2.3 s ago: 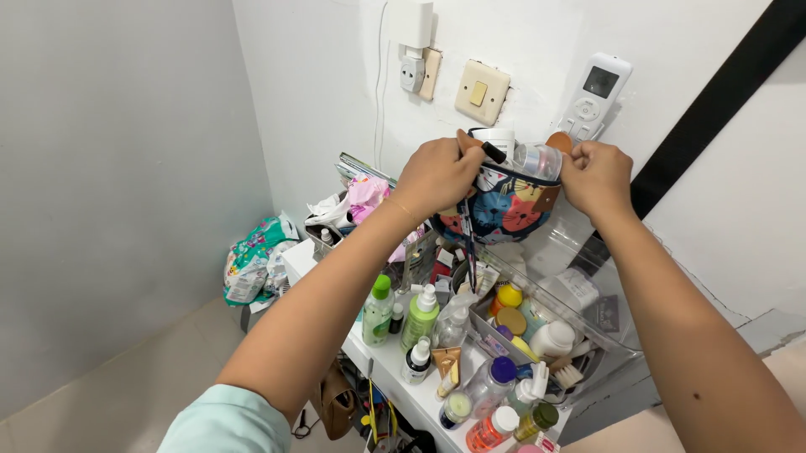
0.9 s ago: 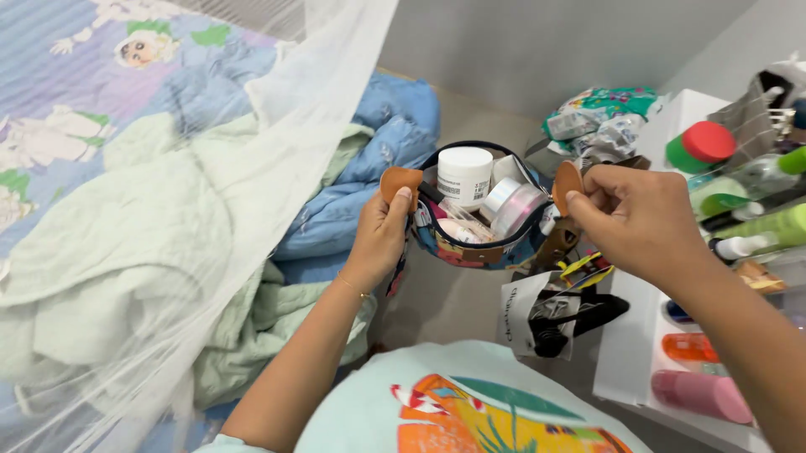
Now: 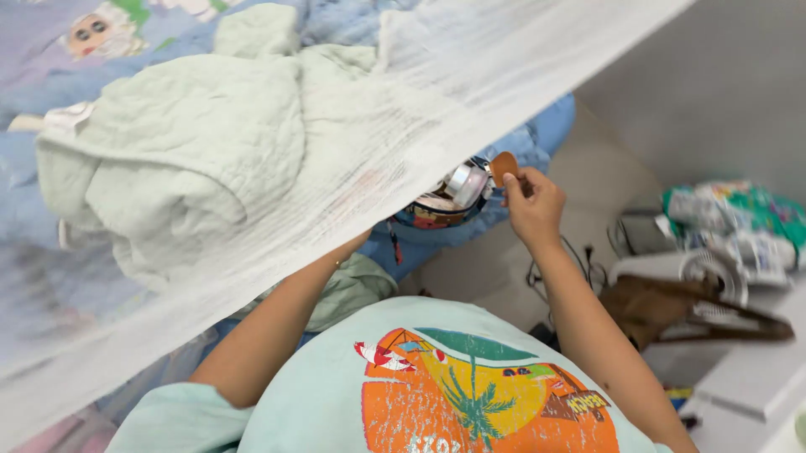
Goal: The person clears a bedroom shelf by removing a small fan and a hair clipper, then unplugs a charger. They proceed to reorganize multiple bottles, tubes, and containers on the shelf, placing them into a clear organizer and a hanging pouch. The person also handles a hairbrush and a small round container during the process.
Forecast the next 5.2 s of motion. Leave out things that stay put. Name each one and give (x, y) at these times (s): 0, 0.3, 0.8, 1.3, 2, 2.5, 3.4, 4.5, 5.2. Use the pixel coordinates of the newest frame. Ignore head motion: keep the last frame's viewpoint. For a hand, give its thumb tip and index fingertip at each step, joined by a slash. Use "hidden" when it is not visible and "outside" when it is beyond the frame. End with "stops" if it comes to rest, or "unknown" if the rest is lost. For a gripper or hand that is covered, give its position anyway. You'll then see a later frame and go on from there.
cat-print fabric pouch: (447, 204) (435, 200) (427, 208) (426, 214) (426, 209) (424, 207) (430, 211) stops
pink jar with silver lid: (466, 185) (451, 182) (445, 178) hidden hidden hidden hidden hidden hidden
left hand: (377, 200)/(373, 178) (377, 196)/(372, 180) (375, 199)/(371, 181) (371, 195)/(363, 176) (359, 143)/(346, 131) (348, 138)/(337, 129) (339, 152)/(331, 148) (362, 182)/(356, 181) (367, 172)/(362, 176)
right hand: (508, 176)/(505, 182) (467, 172)/(484, 140) (436, 187)/(436, 157) (406, 185)/(402, 159) (412, 155)/(415, 131) (424, 166)/(417, 148) (424, 173)/(419, 151) (425, 173)/(424, 149) (407, 162)/(401, 141)

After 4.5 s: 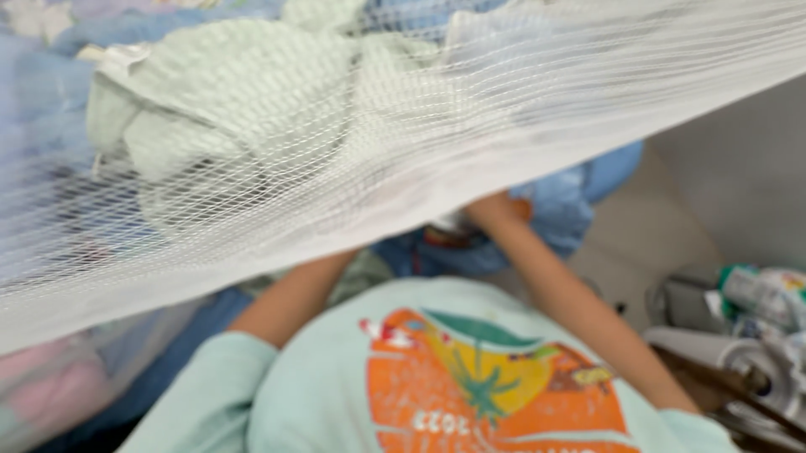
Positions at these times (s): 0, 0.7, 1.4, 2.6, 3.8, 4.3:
cat-print fabric pouch: (453, 232) (456, 231) (546, 209) hidden hidden hidden
white cream jar: hidden (454, 221) (567, 182) hidden hidden hidden
left hand: (388, 180)/(383, 178) (396, 170)/(390, 173) (458, 118)/(449, 122) unknown
right hand: (458, 186)/(463, 160) (441, 170)/(441, 147) (630, 199)/(625, 199) unknown

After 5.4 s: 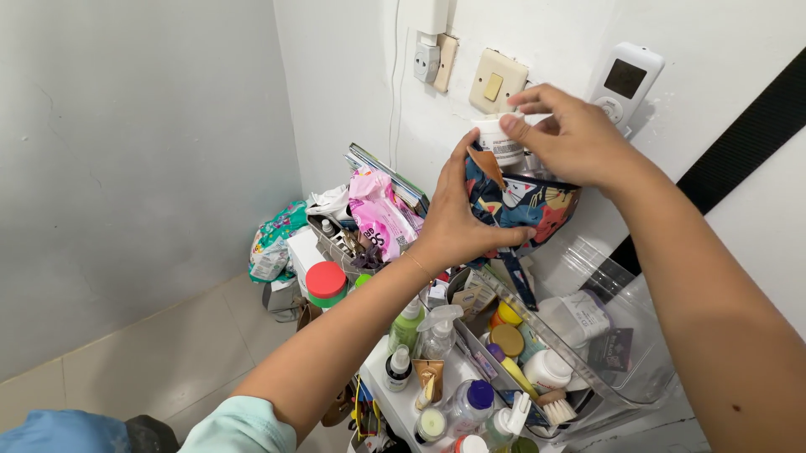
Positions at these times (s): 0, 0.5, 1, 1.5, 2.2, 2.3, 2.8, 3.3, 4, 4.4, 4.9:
cat-print fabric pouch: (523, 204) (520, 196) (512, 192) stops
white cream jar: (500, 138) (492, 133) (491, 127) stops
pink jar with silver lid: (534, 164) (530, 156) (528, 151) (530, 144) stops
clear bottle with green cap: (363, 282) (363, 282) (363, 282) (363, 282) (368, 301) (369, 298) (326, 286) (370, 281) (494, 271) (499, 264) (502, 265)
clear trigger spray bottle: (436, 335) (436, 335) (436, 335) (436, 335) (438, 330) (441, 330) (452, 293) (601, 199) (598, 238) (583, 226) (557, 194)
left hand: (529, 238)/(469, 129) (521, 216)/(456, 123) (510, 219)/(448, 137) (479, 236)/(421, 155) (379, 315)/(360, 273) (381, 312)/(360, 271) (346, 286)/(303, 253) (385, 264)/(359, 215) (494, 259)/(463, 204) (500, 255)/(470, 205) (509, 259)/(475, 204)
right hand: (503, 122)/(511, 103) (523, 242)/(552, 185) (517, 240)/(558, 171) (545, 260)/(571, 225) (455, 321)/(460, 304) (460, 320)/(464, 307) (476, 255)/(491, 243) (693, 85)/(678, 91) (603, 185)/(624, 163) (583, 216)/(606, 172) (565, 198)/(574, 151)

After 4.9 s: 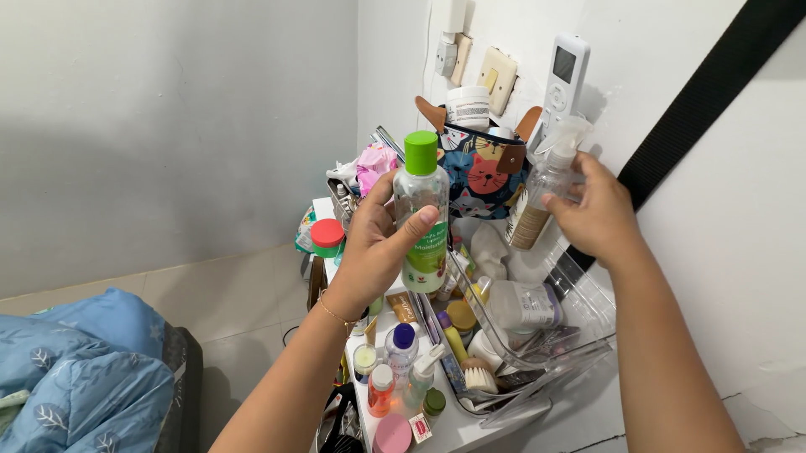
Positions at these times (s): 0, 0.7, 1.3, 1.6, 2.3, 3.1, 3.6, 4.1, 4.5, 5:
clear bottle with green cap: (422, 214) (567, 229) (573, 221) (576, 223) (571, 210) stops
lime green pump bottle: (374, 276) (374, 276) (374, 276) (374, 276) (374, 276) (393, 243) (557, 212) (598, 245) (592, 254) (603, 247)
left hand: (434, 214)/(426, 169) (577, 249)/(559, 191) (544, 249)/(517, 193) (541, 248)/(519, 194) (353, 246)/(352, 234) (382, 257)/(358, 213) (542, 280)/(530, 212) (590, 310)/(557, 257) (558, 313)/(549, 269) (569, 297)/(544, 273)
right hand: (547, 199)/(568, 157) (559, 255)/(572, 193) (553, 236)/(608, 188) (571, 236)/(622, 187) (415, 270)/(402, 246) (403, 219)/(417, 207) (604, 134)/(593, 123) (633, 201)/(623, 183) (577, 249)/(605, 195) (574, 240)/(632, 174)

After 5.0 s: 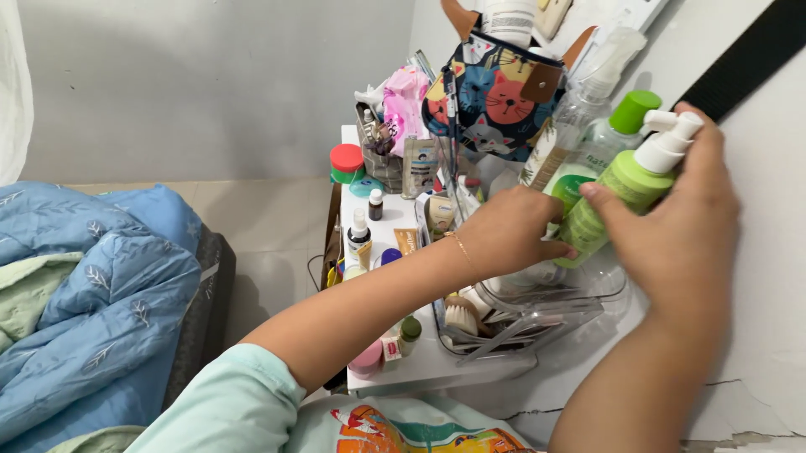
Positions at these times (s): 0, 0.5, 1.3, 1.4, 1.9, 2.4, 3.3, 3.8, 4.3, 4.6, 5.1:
lime green pump bottle: (617, 198) (619, 187) (627, 197) (627, 199) (629, 196) (621, 196) (559, 295) stops
left hand: (574, 259)/(554, 230) (565, 250)/(547, 225) (574, 252)/(547, 229) (577, 254)/(546, 232) (575, 253)/(544, 233) (565, 243)/(541, 226) (359, 282)/(352, 267) (367, 324)/(340, 290) (372, 325)/(347, 295) (359, 311)/(336, 284) (353, 277)/(335, 249)
right hand: (588, 190)/(682, 115) (589, 193)/(629, 134) (591, 229)/(584, 194) (591, 228)/(583, 195) (594, 225)/(586, 190) (588, 221)/(582, 188) (474, 250)/(464, 238) (414, 267)/(403, 258) (420, 265)/(413, 257) (398, 256)/(396, 239) (398, 222)/(399, 213)

